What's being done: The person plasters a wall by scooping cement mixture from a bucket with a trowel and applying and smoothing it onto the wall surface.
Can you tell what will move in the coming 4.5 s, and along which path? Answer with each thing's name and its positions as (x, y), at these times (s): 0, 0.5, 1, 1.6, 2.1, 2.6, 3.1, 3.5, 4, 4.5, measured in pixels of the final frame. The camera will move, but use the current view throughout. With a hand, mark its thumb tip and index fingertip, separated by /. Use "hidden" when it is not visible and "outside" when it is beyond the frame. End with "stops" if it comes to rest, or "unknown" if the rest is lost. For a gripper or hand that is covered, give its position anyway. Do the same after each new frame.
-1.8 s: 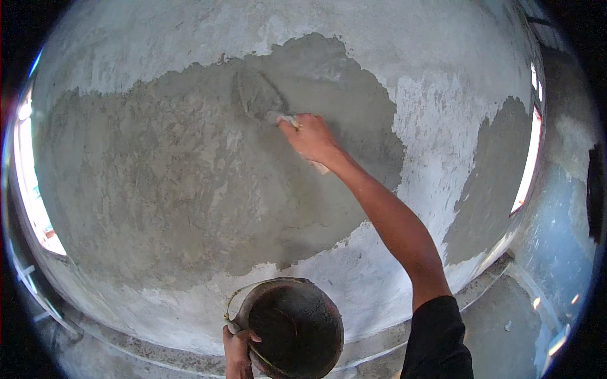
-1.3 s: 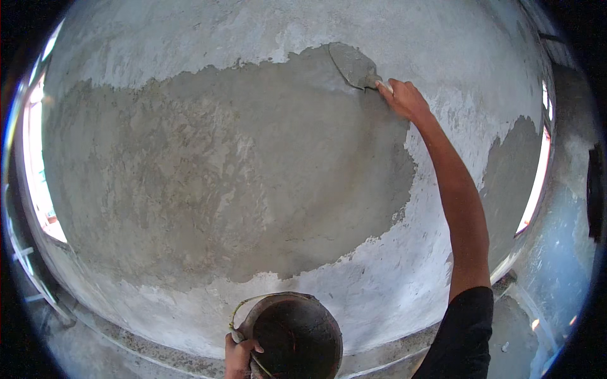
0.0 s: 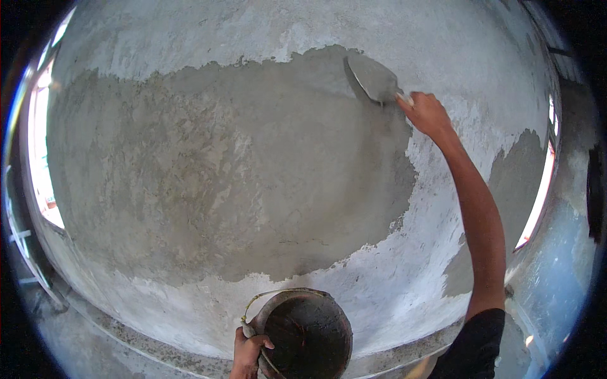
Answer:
cement-stained bucket: (300, 335) (300, 340) (301, 340) (305, 344) (304, 352) (286, 365) (236, 369) (213, 362) (225, 359) (218, 352)
wooden-handled trowel: (377, 85) (405, 119) (357, 74) (380, 81) (419, 133) (378, 200) (377, 156) (330, 173) (350, 161) (284, 330)
left hand: (269, 343)/(257, 329) (268, 345)/(256, 333) (269, 350)/(256, 336) (273, 353)/(259, 338) (272, 357)/(260, 345) (256, 369)/(242, 357) (207, 369)/(202, 355) (181, 361)/(173, 349) (192, 357)/(185, 345) (190, 350)/(184, 335)
right hand: (399, 100)/(415, 108) (419, 133)/(432, 138) (375, 95)/(388, 100) (399, 100)/(413, 108) (430, 155)/(439, 171) (391, 223)/(394, 233) (373, 187)/(382, 194) (340, 198)/(350, 204) (352, 192)/(362, 199) (296, 356)/(296, 361)

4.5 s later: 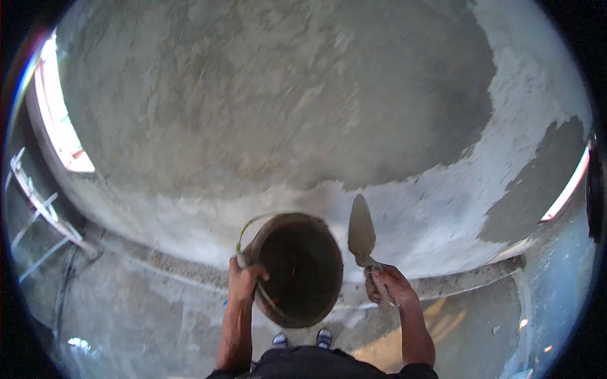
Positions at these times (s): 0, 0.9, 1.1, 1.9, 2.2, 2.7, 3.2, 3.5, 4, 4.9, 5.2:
cement-stained bucket: (293, 270) (281, 269) (287, 267) (292, 272) (291, 274) (290, 271) (313, 265) (341, 263) (372, 248) (344, 245) (343, 247)
wooden-handled trowel: (363, 243) (291, 285) (293, 285) (279, 279) (282, 273) (288, 276) (336, 278) (383, 247) (492, 78) (465, 46) (472, 27)
left hand: (264, 272)/(252, 256) (247, 276)/(247, 244) (250, 272)/(251, 241) (247, 271)/(249, 241) (245, 271)/(249, 244) (245, 267)/(245, 245) (274, 254)/(275, 249) (308, 250)/(307, 242) (337, 243)/(332, 233) (310, 245)/(302, 234) (306, 247)/(299, 235)
right hand: (374, 271)/(371, 277) (295, 297)/(292, 294) (295, 293)/(291, 291) (284, 295)/(279, 297) (285, 291)/(279, 294) (299, 297)/(292, 306) (341, 317)/(337, 312) (378, 287)/(375, 283) (493, 112)/(486, 115) (474, 71)/(474, 72) (474, 49)/(478, 52)

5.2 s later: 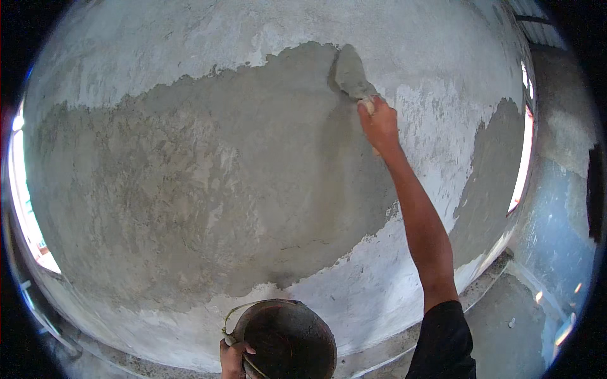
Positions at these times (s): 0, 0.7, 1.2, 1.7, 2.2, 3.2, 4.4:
cement-stained bucket: (285, 341) (285, 344) (288, 347) (288, 346) (289, 347) (293, 349) (278, 352)
wooden-handled trowel: (354, 80) (359, 103) (365, 85) (360, 77) (357, 96) (337, 112) (327, 118)
left hand: (248, 348)/(241, 337) (249, 348)/(245, 337) (252, 351)/(245, 338) (251, 352)/(243, 342) (251, 353)/(241, 341) (259, 354)/(248, 342) (245, 359)/(233, 346)
right hand: (360, 104)/(368, 103) (370, 129)/(379, 125) (375, 112)/(383, 110) (367, 102)/(374, 105) (374, 114)/(377, 122) (362, 132)/(371, 133) (343, 138)/(355, 144)

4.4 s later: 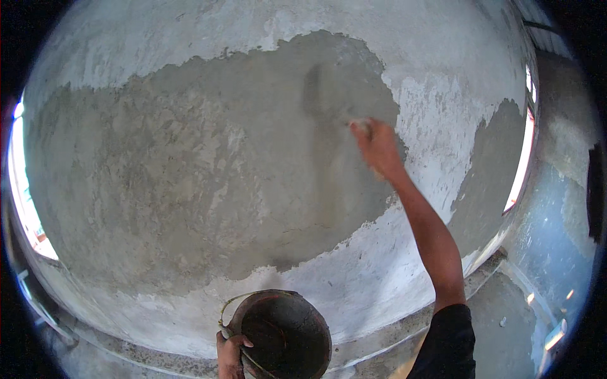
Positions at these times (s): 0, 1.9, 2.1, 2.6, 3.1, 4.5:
cement-stained bucket: (280, 336) (318, 365) (342, 371) (352, 357) (344, 356) (318, 356)
wooden-handled trowel: (340, 106) (340, 368) (362, 368) (367, 358) (336, 347) (303, 351)
left hand: (246, 342)/(234, 329) (286, 378)/(273, 365) outside/(307, 375) (322, 374)/(312, 350) (307, 370)/(290, 344) (275, 352)/(268, 331)
right hand: (354, 126)/(365, 132) outside (383, 378)/(380, 375) (386, 373)/(384, 377) (348, 357)/(344, 362) (321, 363)/(314, 369)

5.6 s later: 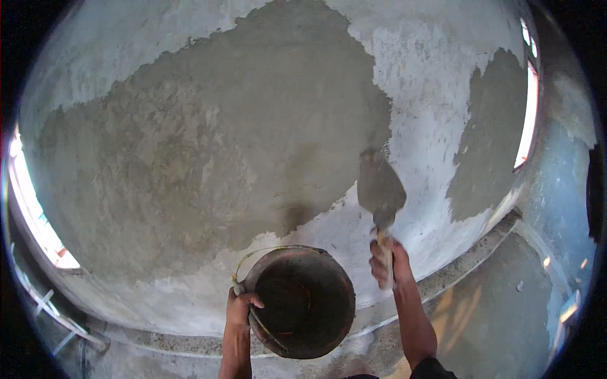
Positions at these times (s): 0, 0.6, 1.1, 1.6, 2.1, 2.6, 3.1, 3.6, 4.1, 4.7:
cement-stained bucket: (299, 302) (301, 289) (303, 290) (305, 293) (315, 297) (318, 300) (324, 299) (323, 297) (324, 296) (318, 297)
wooden-handled trowel: (381, 199) (371, 59) (340, 70) (367, 66) (371, 51) (371, 74) (367, 95) (355, 68) (361, 43) (379, 64)
left hand: (256, 300)/(251, 290) (257, 292)/(250, 282) (261, 292)/(254, 281) (265, 294)/(256, 284) (274, 297)/(266, 286) (280, 303)/(270, 292) stops
right hand: (388, 240)/(373, 238) (388, 82)/(385, 81) (363, 97)/(365, 90) (376, 101)/(386, 88) (384, 81)/(389, 71) (392, 102)/(395, 90) (388, 121)/(394, 107) (377, 99)/(381, 88) (375, 71)/(380, 61) (397, 92)/(400, 84)

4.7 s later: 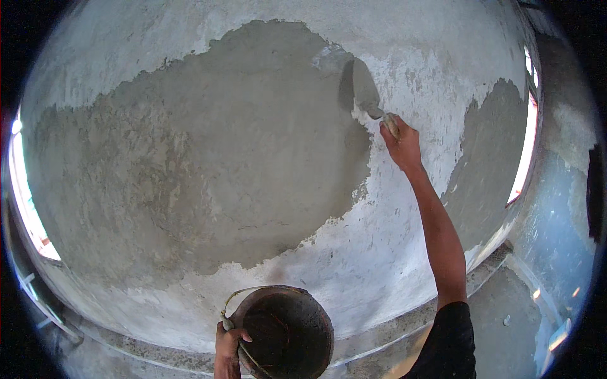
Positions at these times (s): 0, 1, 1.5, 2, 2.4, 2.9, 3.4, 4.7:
cement-stained bucket: (282, 333) (298, 326) (305, 326) (306, 326) (307, 323) (308, 321) (307, 322) (301, 333)
wooden-handled trowel: (367, 95) (355, 135) (368, 95) (380, 95) (352, 137) (369, 117) (377, 92) (374, 89)
left hand: (245, 335)/(237, 323) (259, 326)/(254, 316) (269, 328)/(260, 316) (270, 330)/(260, 318) (270, 328)/(261, 316) (273, 323)/(262, 313) (270, 327)/(259, 316) (264, 343)/(252, 331)
right hand: (383, 127)/(388, 118) (379, 165)/(385, 153) (379, 128)/(389, 128) (395, 121)/(405, 130) (381, 148)/(393, 160) (386, 146)/(395, 149) (391, 119)/(402, 123) (383, 116)/(390, 123)

